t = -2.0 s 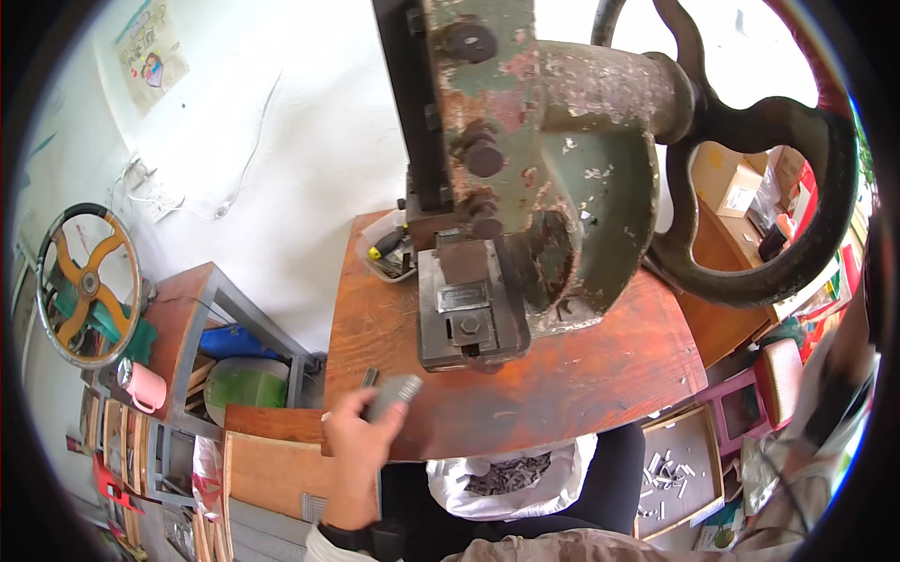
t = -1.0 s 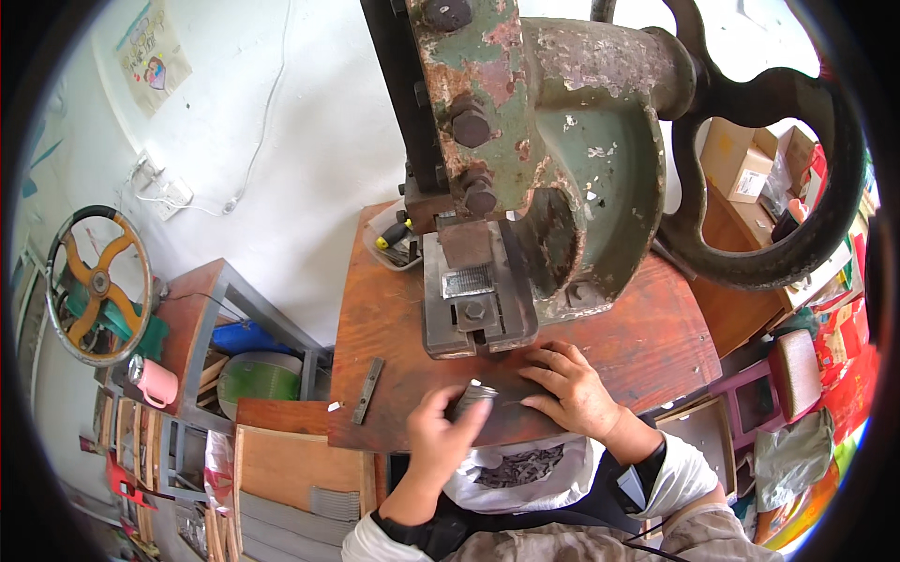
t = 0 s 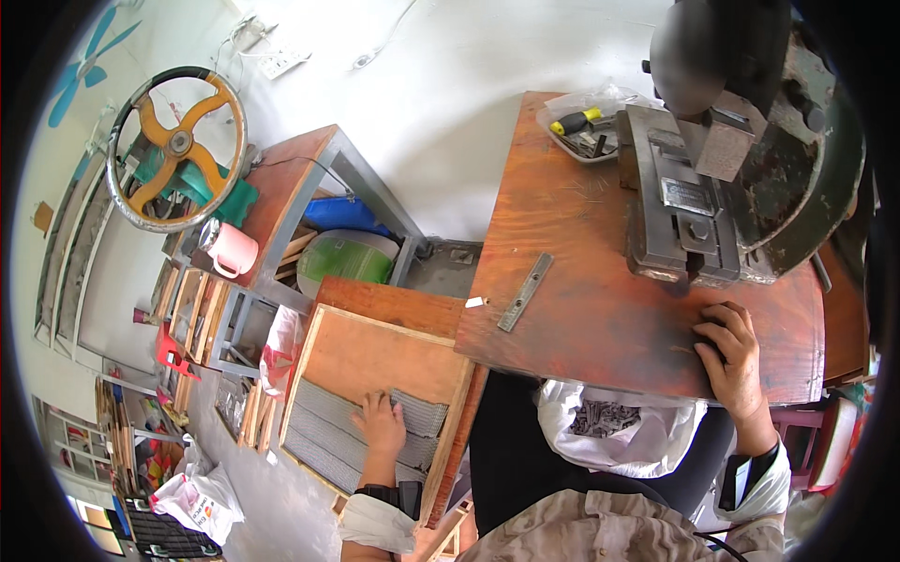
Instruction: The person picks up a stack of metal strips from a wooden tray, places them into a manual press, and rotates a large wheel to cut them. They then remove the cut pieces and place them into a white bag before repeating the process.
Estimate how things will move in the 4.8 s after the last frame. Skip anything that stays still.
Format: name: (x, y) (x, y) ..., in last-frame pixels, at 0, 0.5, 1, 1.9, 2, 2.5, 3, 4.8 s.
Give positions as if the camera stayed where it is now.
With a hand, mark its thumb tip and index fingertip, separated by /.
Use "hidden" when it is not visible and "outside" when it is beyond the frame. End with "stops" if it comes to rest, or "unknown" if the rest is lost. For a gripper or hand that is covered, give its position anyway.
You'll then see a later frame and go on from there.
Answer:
stack of metal strips: (401, 406) (399, 404) (397, 402) (388, 398) (373, 384) (657, 184) (660, 196) (650, 204)
left hand: (395, 407)/(381, 394) (404, 413)/(390, 397) (403, 413)/(389, 396) (391, 402)/(380, 392) (388, 388)/(379, 379) (663, 202)/(629, 188) (657, 183)/(644, 183) (631, 205)/(632, 184)

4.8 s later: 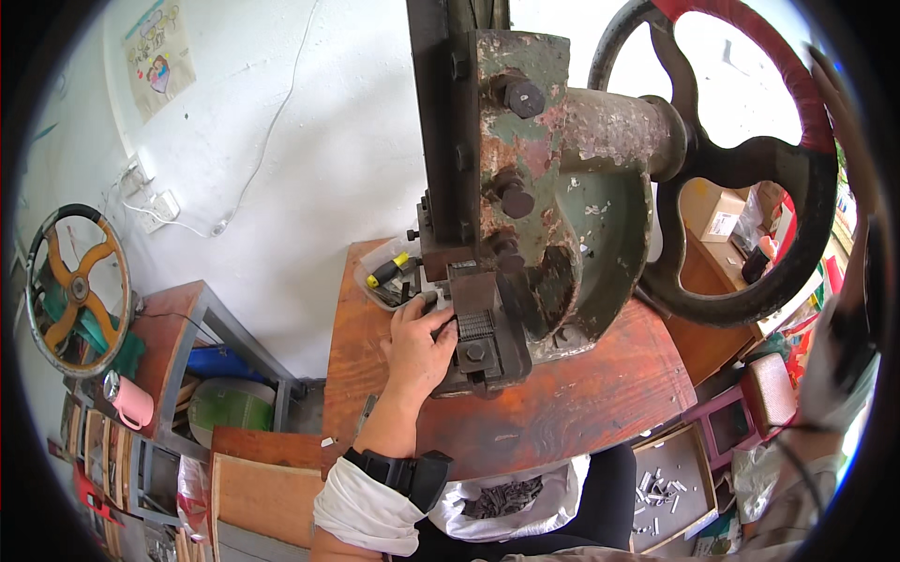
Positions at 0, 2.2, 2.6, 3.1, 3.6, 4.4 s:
large black and red press handwheel: (707, 155) (730, 157) stops
stack of metal strips: (472, 323) (407, 413) (480, 433) (480, 426) (465, 435) (498, 500)
left hand: (454, 329)/(454, 311) (435, 416)/(413, 399) (488, 450)/(466, 412) (486, 441)/(467, 415) (477, 446)/(449, 407) (500, 515)/(491, 485)
right hand: (811, 100)/(813, 85) (727, 407)/(735, 394) (501, 478)/(483, 431) (540, 443)/(543, 406) (489, 468)/(470, 420) (534, 457)/(531, 408)

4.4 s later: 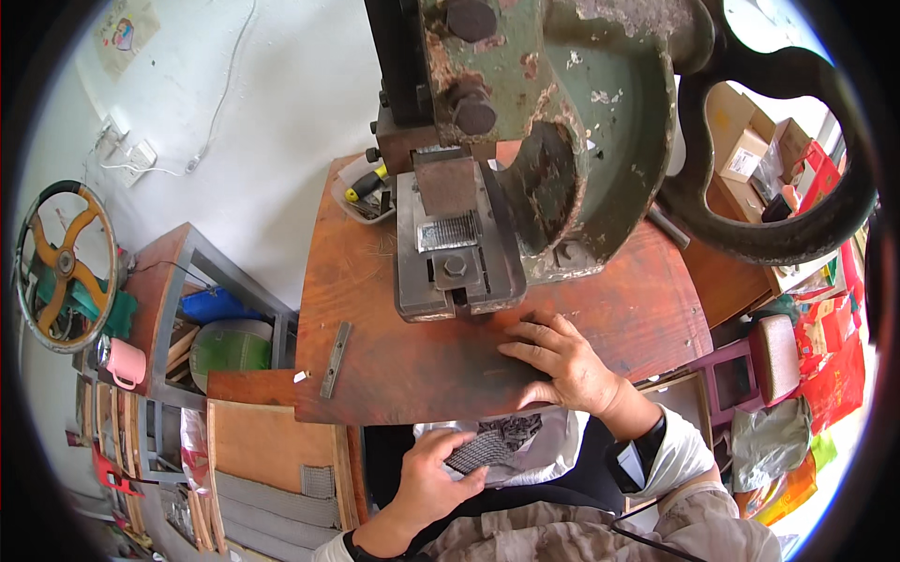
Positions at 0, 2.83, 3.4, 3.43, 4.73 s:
stack of metal strips: (312, 482) (445, 232) stops
left hand: (482, 467)/(469, 432) (447, 221)/(422, 221) (430, 244)/(430, 220) (431, 242)/(432, 220) (434, 252)/(434, 233)
right hand: (514, 400)/(509, 343) (509, 381)/(505, 355) (487, 269)/(499, 239) (476, 263)/(492, 230) unknown

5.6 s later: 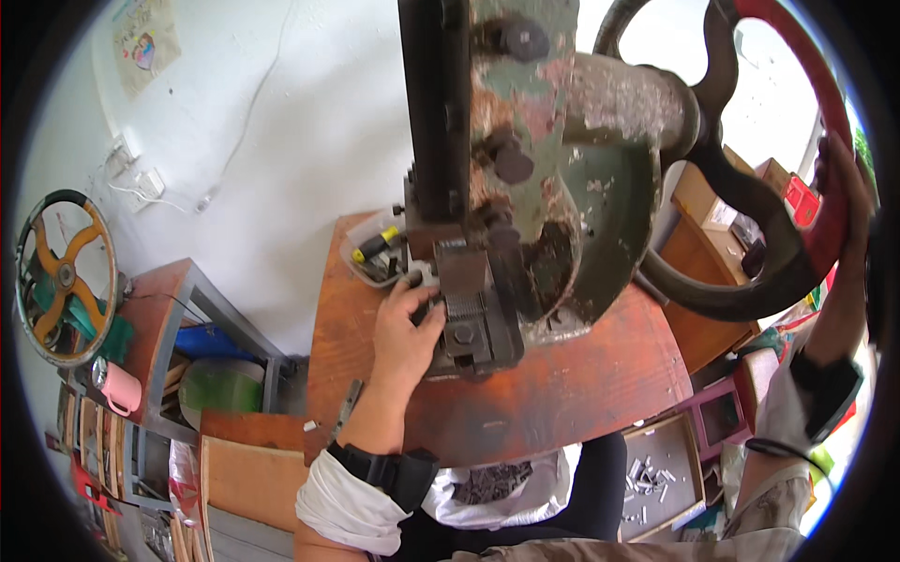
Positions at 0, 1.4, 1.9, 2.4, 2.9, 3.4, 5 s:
large black and red press handwheel: (717, 140) (694, 146) stops
stack of metal strips: (463, 303) (367, 401) (450, 426) (457, 428) (432, 485) hidden hidden
stack of metal strips: hidden hidden (326, 530) (326, 530) (326, 530) (321, 524) (311, 520)
left hand: (426, 316)/(420, 296) (386, 405)/(367, 391) (463, 446)/(428, 401) (459, 434)/(447, 419) (437, 498)/(425, 489) (331, 529)/(313, 523) (338, 530)/(331, 528)

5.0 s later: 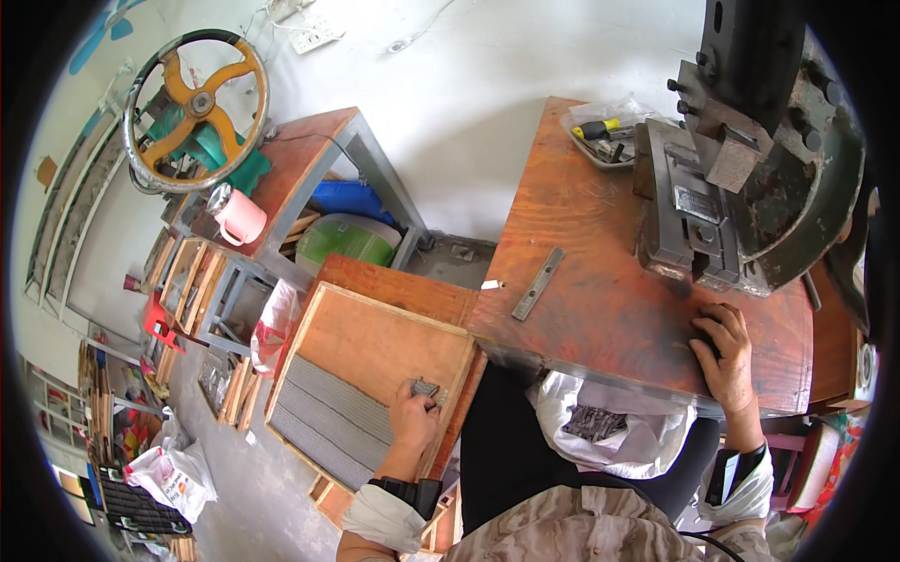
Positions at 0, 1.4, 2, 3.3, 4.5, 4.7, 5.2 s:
stack of metal strips: (425, 389) (683, 315) (679, 312) (723, 202) (739, 193) (727, 199) (717, 196)
left hand: (436, 410)/(431, 405) (621, 349)/(624, 303) (606, 354)/(612, 305) (655, 192)/(660, 179) (667, 204)/(669, 185) (660, 209)/(663, 187) (660, 210)/(662, 184)

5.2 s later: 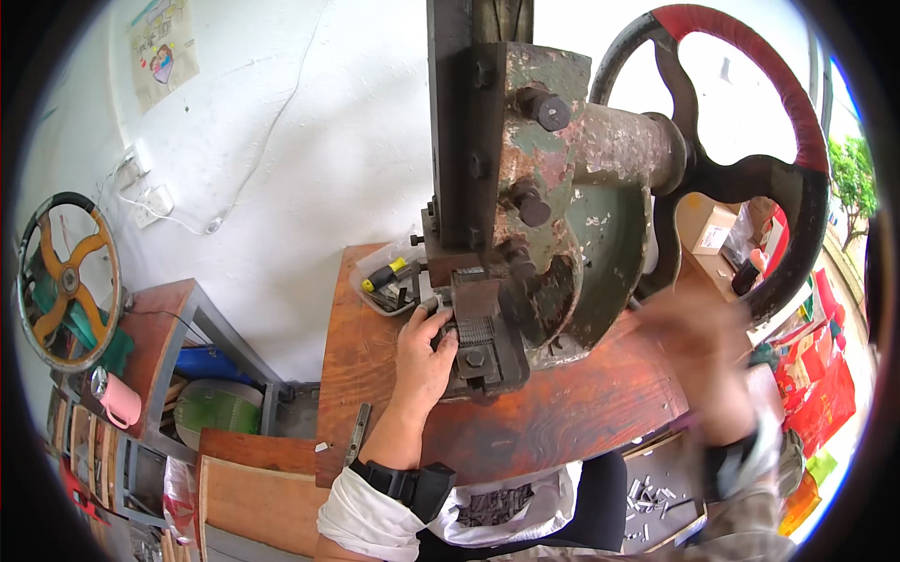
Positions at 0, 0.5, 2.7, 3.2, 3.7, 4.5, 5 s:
stack of metal strips: (474, 330) (487, 327) (474, 330) (456, 323) (439, 434) (482, 438) (455, 458)
left hand: (456, 333)/(453, 309) (461, 332)/(457, 308) (479, 331)/(468, 308) (466, 333)/(442, 309) (447, 447)/(423, 427) (493, 458)/(468, 418) (427, 430)/(470, 438)
right hand: (657, 327)/(662, 298) (491, 343)/(506, 313) unknown

